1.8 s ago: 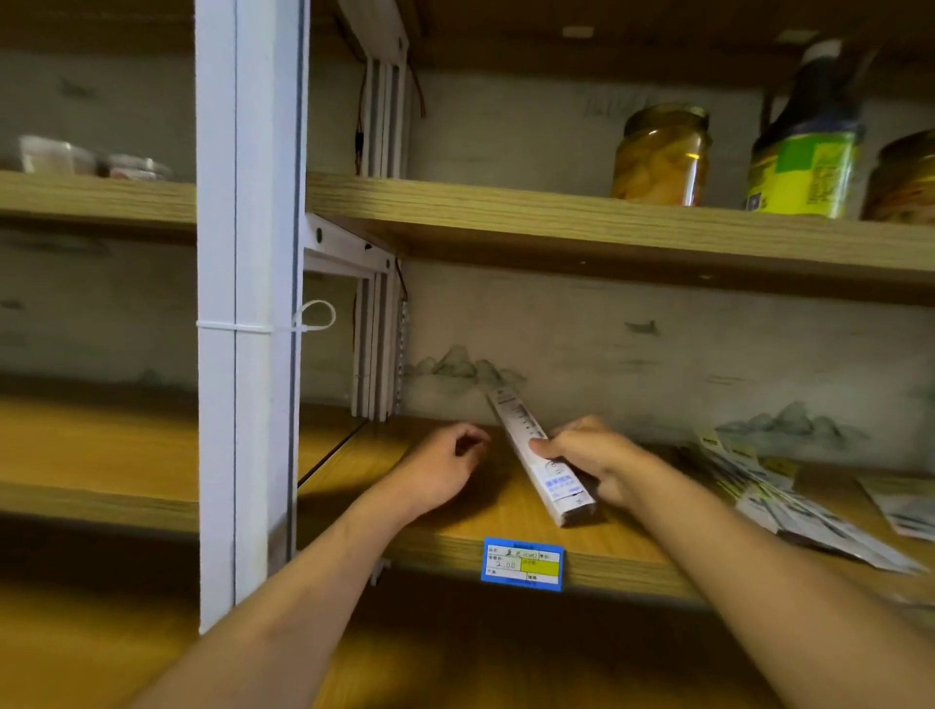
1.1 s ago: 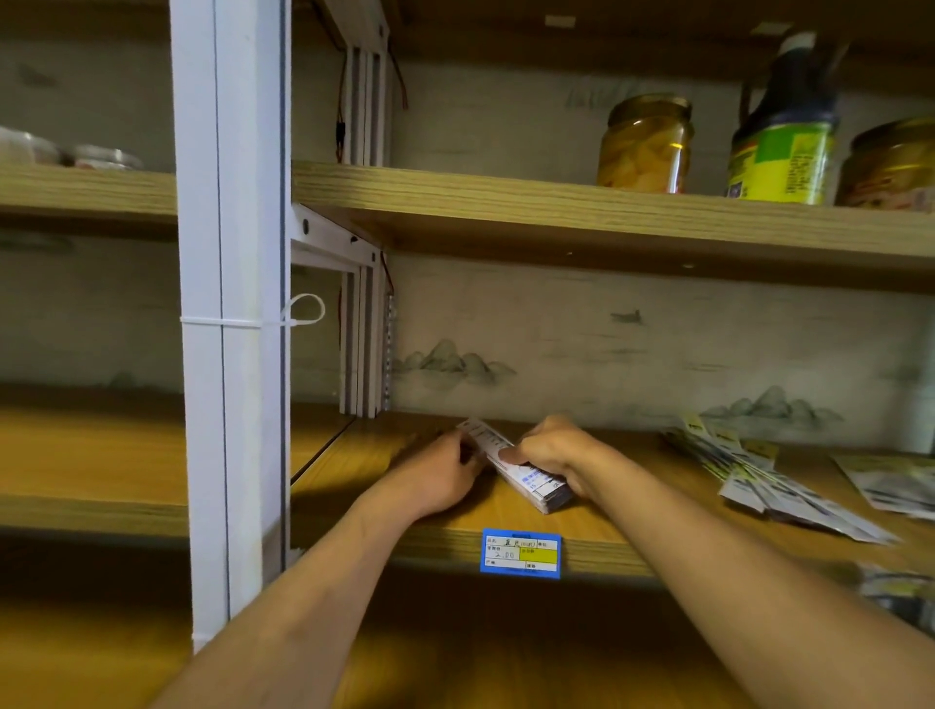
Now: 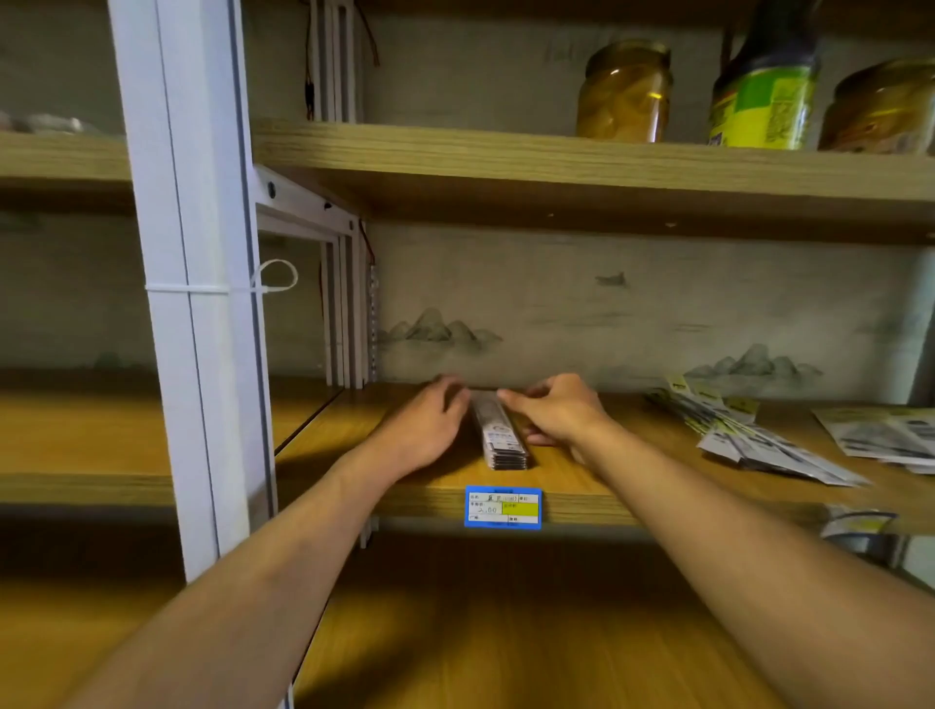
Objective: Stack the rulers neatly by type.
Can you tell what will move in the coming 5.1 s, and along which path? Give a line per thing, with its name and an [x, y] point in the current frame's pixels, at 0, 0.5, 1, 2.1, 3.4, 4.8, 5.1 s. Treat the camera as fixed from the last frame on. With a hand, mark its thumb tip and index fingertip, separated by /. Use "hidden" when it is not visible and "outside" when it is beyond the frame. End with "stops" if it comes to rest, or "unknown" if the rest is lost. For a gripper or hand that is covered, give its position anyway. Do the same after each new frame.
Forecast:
stack of packaged steel rulers: [498, 433] [500, 428] [482, 426] [516, 424] stops
bunch of yellow-label clear rulers: hidden hidden hidden [766, 411] [680, 386] [687, 360] [708, 368]
left hand: [470, 388]/[469, 375] [478, 376]/[481, 387] [483, 385]/[479, 387] [730, 395]/[726, 400] [678, 372]/[677, 359] [696, 373]/[690, 356] [705, 381]/[717, 362]
right hand: [497, 389]/[519, 401] [494, 386]/[507, 389] [484, 397]/[482, 389] [778, 425]/[769, 406] [765, 421]/[750, 405] [749, 400]/[745, 397] [739, 422]/[747, 419]

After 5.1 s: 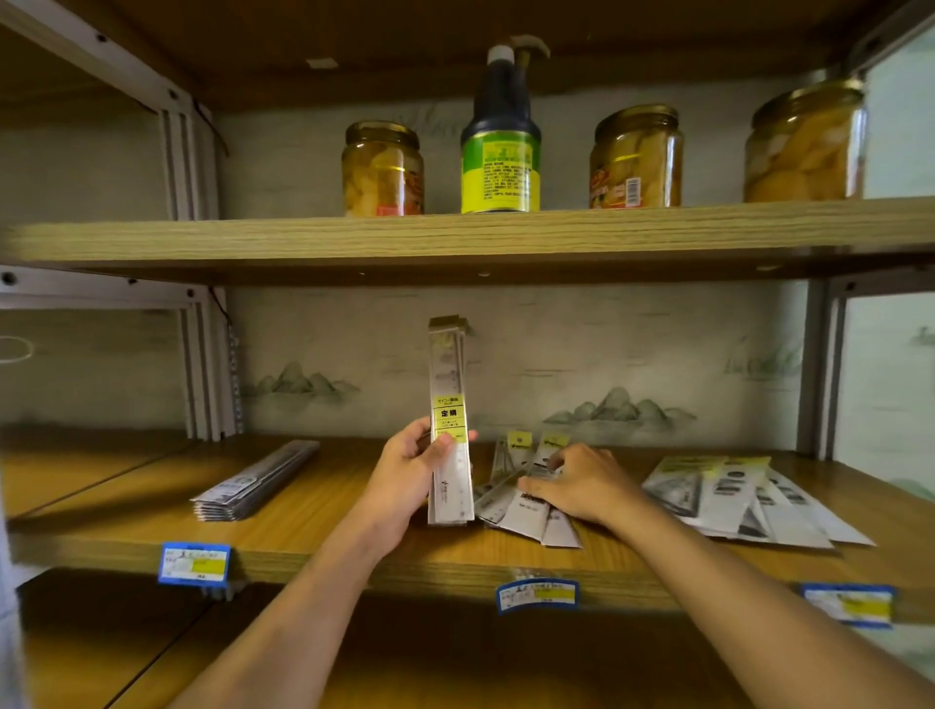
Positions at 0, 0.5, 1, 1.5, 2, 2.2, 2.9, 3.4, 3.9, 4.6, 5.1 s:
bunch of yellow-label clear rulers: [450, 421] [452, 423] [452, 422] [462, 420] [463, 413] [447, 415] [456, 421] [451, 408] stops
yellow-label clear ruler: [532, 500] [540, 473] [490, 392] [484, 421] hidden hidden hidden hidden hidden hidden hidden
yellow-label clear ruler: hidden hidden hidden hidden hidden [530, 492] [557, 448] [527, 411] [483, 398] hidden hidden
left hand: [449, 434]/[458, 415] [450, 435]/[458, 414] [452, 436]/[451, 415] [467, 441]/[469, 419] [460, 436]/[470, 410] [441, 431]/[449, 407] [448, 439]/[458, 416] [451, 433]/[454, 408] [456, 430]/[459, 407] [456, 447]/[449, 404] [451, 447]/[443, 407]
right hand: [512, 476]/[547, 471] [532, 487]/[551, 461] [501, 422]/[504, 404] [484, 423]/[489, 409] [482, 418]/[495, 424] [524, 450]/[541, 457] [540, 450]/[547, 437] [522, 433]/[520, 415] [471, 431]/[479, 416] [515, 454]/[535, 458] [513, 481]/[520, 456]

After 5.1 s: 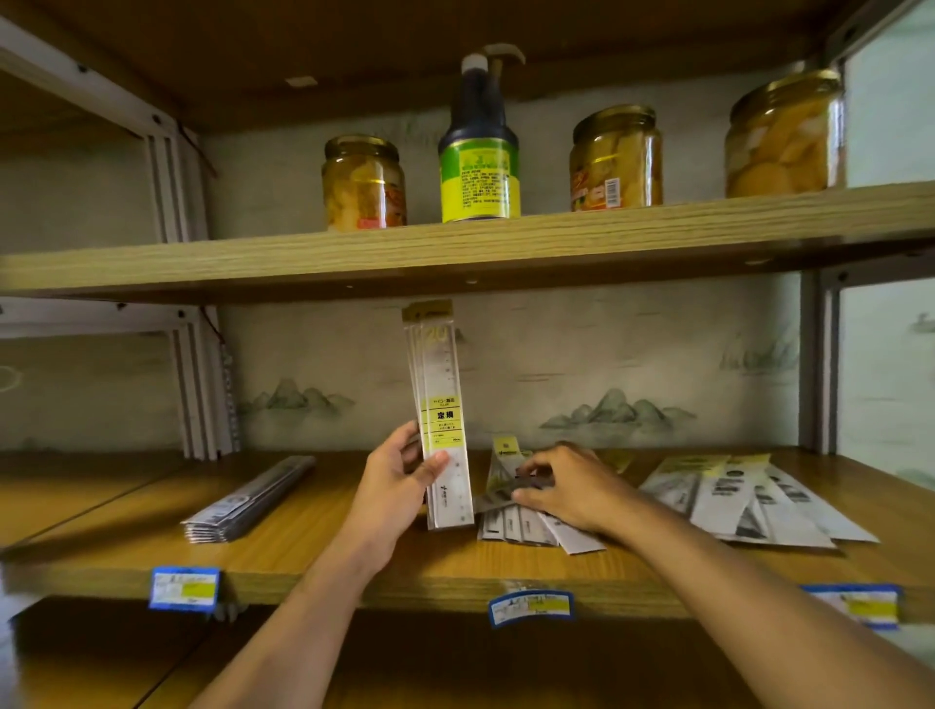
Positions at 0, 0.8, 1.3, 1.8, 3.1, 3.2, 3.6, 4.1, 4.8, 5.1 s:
bunch of yellow-label clear rulers: [441, 417] [449, 422] [453, 427] [452, 425] [448, 416] [451, 413] [450, 422] [450, 427] [448, 427] [457, 428]
yellow-label clear ruler: hidden [576, 516] [580, 504] [573, 461] [455, 411] hidden hidden hidden hidden hidden
yellow-label clear ruler: hidden hidden hidden [551, 515] [551, 515] [551, 515] [556, 513] [575, 499] [469, 430] [456, 431]
left hand: [442, 458]/[434, 417] [447, 462]/[443, 425] [451, 465]/[447, 427] [451, 462]/[448, 424] [463, 452]/[461, 415] [461, 454]/[463, 415] [456, 455]/[460, 419] [458, 457]/[460, 421] [461, 454]/[467, 421] [466, 458]/[474, 422]
right hand: [508, 490]/[515, 463] [527, 497]/[547, 492] [542, 502]/[563, 470] [548, 433]/[541, 405] [455, 407]/[469, 384] [457, 412]/[470, 392] [538, 503]/[551, 479] [546, 484]/[569, 493] [485, 434]/[478, 415] [471, 435]/[473, 417]

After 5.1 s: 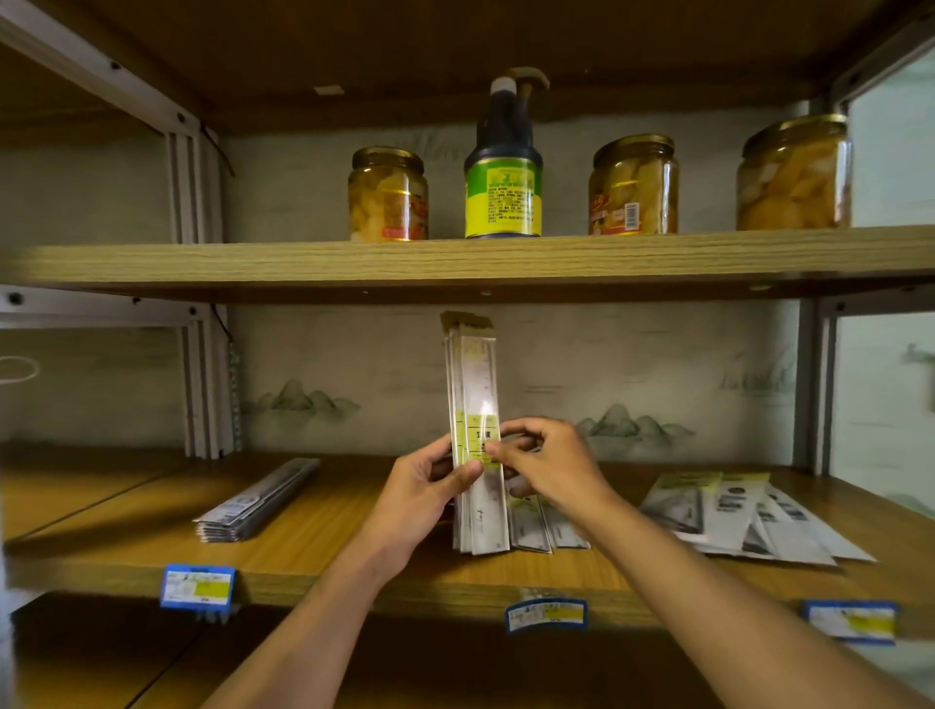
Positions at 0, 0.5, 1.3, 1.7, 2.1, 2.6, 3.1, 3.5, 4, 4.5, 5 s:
bunch of yellow-label clear rulers: [473, 436] [467, 444] [467, 447] [460, 435] [458, 425] [470, 427] [456, 416] [434, 419] [431, 435] stops
yellow-label clear ruler: hidden [559, 507] [558, 495] [544, 423] [484, 425] hidden hidden hidden hidden hidden hidden
left hand: [484, 466]/[490, 430] [472, 456]/[475, 432] [472, 457]/[475, 432] [465, 454]/[469, 429] [469, 450]/[479, 424] [474, 456]/[483, 426] [461, 448]/[468, 421] [448, 456]/[447, 424] [436, 456]/[436, 432] [437, 458]/[438, 433] [441, 458]/[445, 427]
right hand: [487, 444]/[488, 425] [527, 486]/[539, 484] [560, 510]/[548, 476] [539, 447]/[536, 421] [475, 459]/[490, 440] [468, 468]/[482, 456] [468, 470]/[471, 453] [479, 458]/[484, 457] [535, 498]/[554, 487] [557, 510]/[570, 496] [557, 508]/[566, 502]

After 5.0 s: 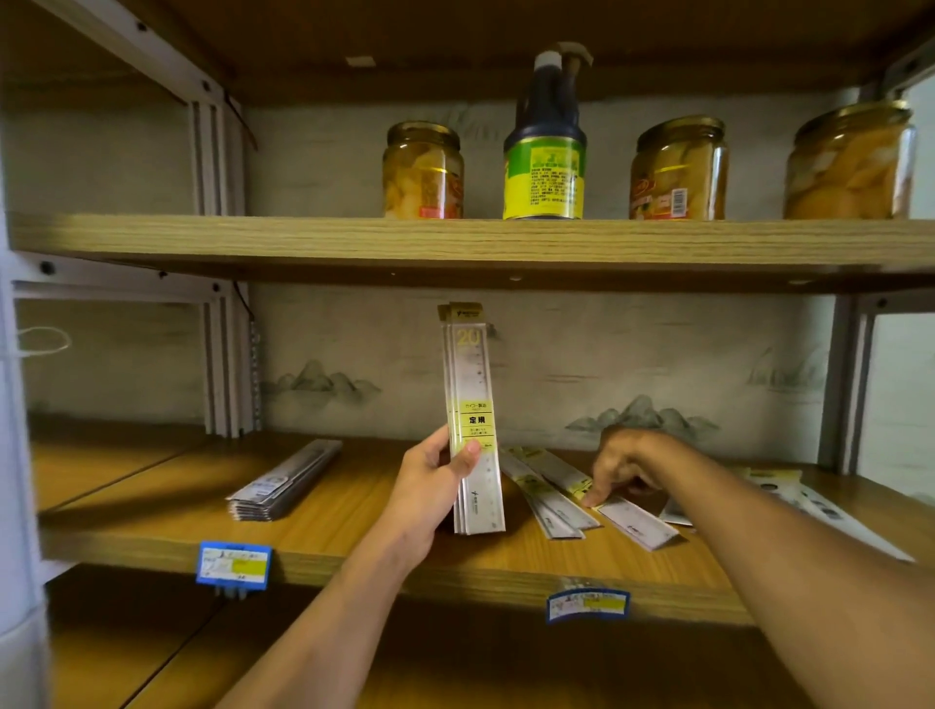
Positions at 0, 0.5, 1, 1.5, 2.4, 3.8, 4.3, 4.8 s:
bunch of yellow-label clear rulers: [473, 420] [490, 410] [520, 415] [475, 410] [482, 410] stops
yellow-label clear ruler: [598, 497] [587, 412] [527, 414] hidden hidden hidden hidden hidden
yellow-label clear ruler: [548, 493] [548, 493] [547, 489] [547, 485] [557, 463] hidden hidden hidden
yellow-label clear ruler: [546, 513] [546, 513] [546, 513] [546, 513] [546, 513] hidden [556, 492] [580, 482]
left hand: [478, 444]/[480, 413] [495, 441]/[499, 408] [533, 457]/[538, 416] [485, 438]/[487, 407] [487, 439]/[494, 409] [503, 442]/[511, 414] [491, 439]/[495, 412] [494, 438]/[496, 409]
right hand: [586, 498]/[593, 492] [587, 411]/[585, 391] [523, 434]/[540, 420] [547, 464]/[554, 454] [547, 478]/[554, 439] [516, 425]/[513, 433] [547, 491]/[558, 475] [577, 474]/[577, 471]

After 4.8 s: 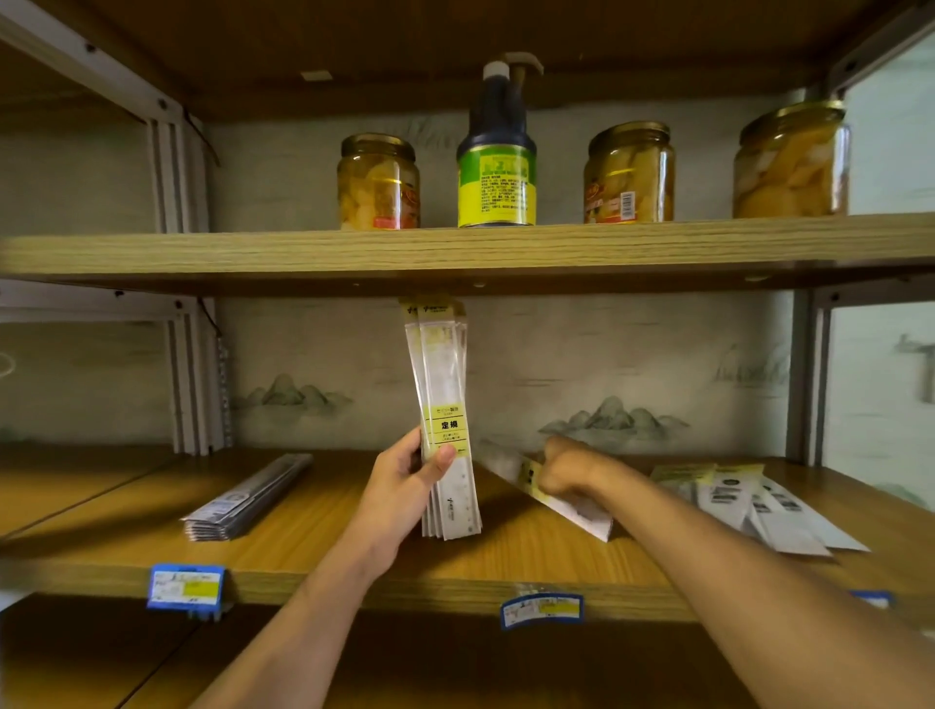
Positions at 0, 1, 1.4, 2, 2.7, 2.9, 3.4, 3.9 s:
bunch of yellow-label clear rulers: [444, 420] [457, 417] [483, 415] [487, 412] [499, 409] [499, 408] [473, 431] [464, 492]
yellow-label clear ruler: [544, 487] [472, 416] hidden hidden hidden hidden hidden hidden
left hand: [450, 446]/[454, 417] [474, 458]/[476, 418] [496, 461]/[501, 414] [476, 514]/[490, 410] [499, 496]/[501, 423] [501, 499]/[501, 422] [436, 408]/[415, 387] [405, 489]/[369, 454]
right hand: [540, 479]/[543, 476] [464, 444]/[477, 430] [488, 441]/[498, 404] [483, 458]/[490, 420] [503, 469]/[496, 427] [502, 474]/[496, 427] [520, 477]/[505, 424] [519, 506]/[513, 466]

